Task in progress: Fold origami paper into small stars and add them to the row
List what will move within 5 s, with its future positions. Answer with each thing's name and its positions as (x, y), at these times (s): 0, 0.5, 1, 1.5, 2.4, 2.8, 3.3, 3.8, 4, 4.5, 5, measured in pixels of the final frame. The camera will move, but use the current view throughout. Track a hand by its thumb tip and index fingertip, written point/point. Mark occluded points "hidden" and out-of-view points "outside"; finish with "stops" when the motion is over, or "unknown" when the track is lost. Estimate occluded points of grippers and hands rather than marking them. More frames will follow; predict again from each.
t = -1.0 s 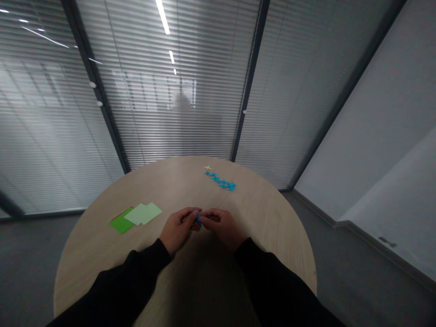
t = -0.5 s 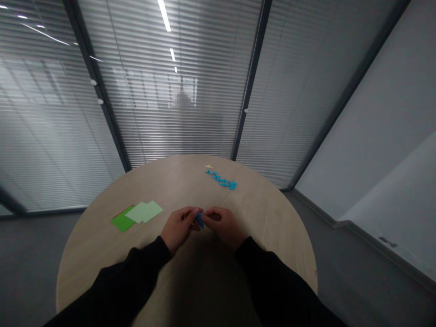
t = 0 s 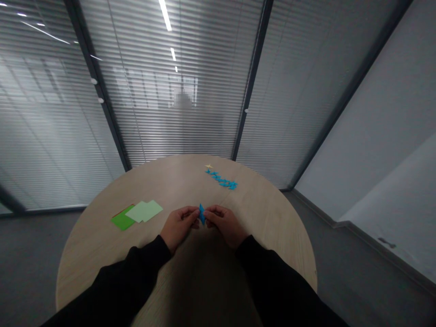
left hand: (203, 211)/(203, 214) (202, 209)/(203, 214) (201, 210)/(202, 214) (201, 209)/(202, 214) (204, 211)/(203, 218) (203, 209)/(203, 216) (205, 213)/(205, 213) (206, 215)/(206, 217) (205, 212)/(207, 217) (204, 211)/(204, 217) (210, 217)/(209, 219)

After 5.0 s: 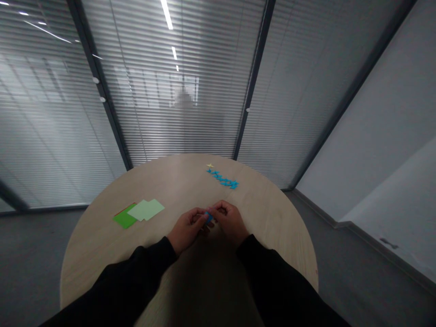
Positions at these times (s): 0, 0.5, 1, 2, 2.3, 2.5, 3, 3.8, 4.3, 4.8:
blue folded origami paper: (208, 218) (208, 215) (206, 215) (208, 211) (207, 209) (207, 210) (201, 206) (201, 208) (200, 209) (203, 206)
left hand: (211, 216)/(210, 218) (210, 216)/(210, 219) (207, 213)/(205, 213) (206, 213)/(205, 221) (203, 212)/(204, 221) (202, 213)/(203, 221) (200, 206)/(203, 208) (201, 211)/(197, 198) (200, 209)/(201, 211) (201, 207)/(205, 212)
right hand: (208, 209)/(212, 214) (208, 206)/(213, 214) (206, 210)/(209, 216) (205, 212)/(210, 215) (205, 211)/(207, 214) (205, 211)/(211, 218) (203, 213)/(201, 210) (203, 214)/(205, 211) (203, 215)/(200, 213) (203, 213)/(200, 212)

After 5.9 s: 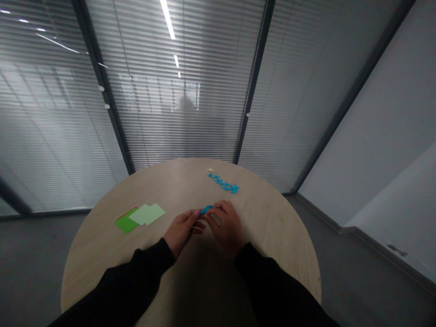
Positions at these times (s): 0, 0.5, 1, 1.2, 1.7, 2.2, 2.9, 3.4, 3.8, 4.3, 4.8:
blue folded origami paper: (206, 211) (204, 211) (201, 212) (202, 215) (202, 213) (202, 212) (201, 215) (203, 216) (203, 216) (205, 217) (207, 221)
left hand: (201, 211)/(205, 215) (204, 213)/(204, 214) (202, 214)/(201, 211) (202, 217)/(201, 213) (203, 216)/(200, 206) (204, 213)/(204, 210) (203, 216)/(203, 212) (206, 218)/(206, 214) (204, 215)/(204, 212) (206, 216)/(205, 210) (205, 220)/(206, 218)
right hand: (206, 213)/(206, 216) (205, 215)/(205, 218) (205, 216)/(204, 218) (204, 217)/(203, 215) (205, 218)/(202, 214) (204, 216)/(204, 216) (204, 217)/(204, 215) (206, 215)/(206, 213) (204, 216)/(205, 212) (206, 216)/(206, 213) (206, 226)/(205, 218)

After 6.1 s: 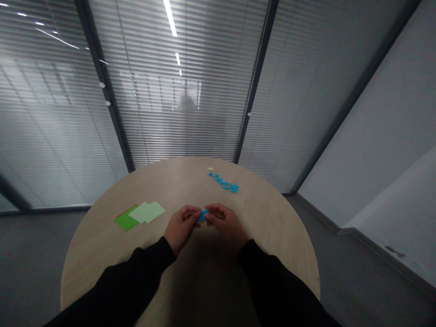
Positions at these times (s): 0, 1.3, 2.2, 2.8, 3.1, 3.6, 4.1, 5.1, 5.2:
right hand: (205, 216)/(206, 210) (205, 215)/(206, 215) (205, 214)/(206, 214) (212, 207)/(208, 211) (202, 216)/(202, 212) (200, 220)/(202, 215) (205, 215)/(204, 218) stops

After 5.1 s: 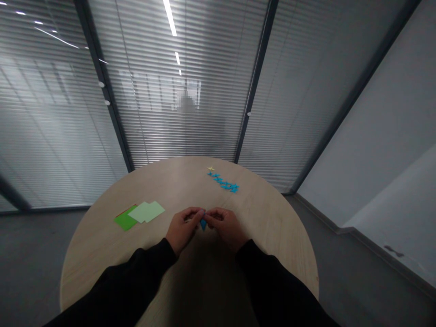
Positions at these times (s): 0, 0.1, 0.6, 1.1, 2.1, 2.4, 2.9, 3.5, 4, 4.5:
blue folded origami paper: (203, 222) (204, 223) (201, 219) (201, 216) (206, 213) stops
left hand: (204, 211)/(205, 213) (205, 212)/(205, 213) (203, 210)/(203, 212) (202, 208)/(204, 214) (205, 215)/(206, 225) (207, 218)/(208, 228) (205, 213)/(206, 214) (206, 215)/(205, 221) (207, 214)/(207, 219) (208, 215)/(209, 220)
right hand: (203, 215)/(204, 219) (203, 216)/(204, 219) (202, 215)/(205, 222) (203, 212)/(205, 218) (206, 210)/(208, 214) (208, 209)/(209, 212) (207, 209)/(208, 214) (208, 211)/(208, 210) (208, 214)/(207, 212) (209, 214)/(208, 216)

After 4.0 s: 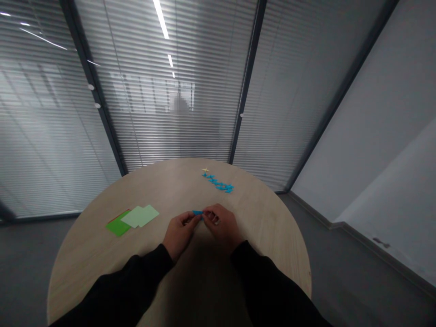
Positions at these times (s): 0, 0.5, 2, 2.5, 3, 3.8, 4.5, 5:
left hand: (201, 215)/(202, 221) (203, 216)/(204, 221) (198, 211)/(199, 221) (200, 212)/(200, 217) (197, 214)/(199, 207) (199, 216)/(199, 213) (200, 216)/(197, 218) (200, 213)/(196, 212)
right hand: (203, 216)/(202, 213) (205, 215)/(203, 217) (200, 215)/(203, 218) (200, 216)/(202, 217) (205, 215)/(201, 215) (204, 214)/(202, 213) (202, 215)/(204, 214) (203, 214)/(212, 213)

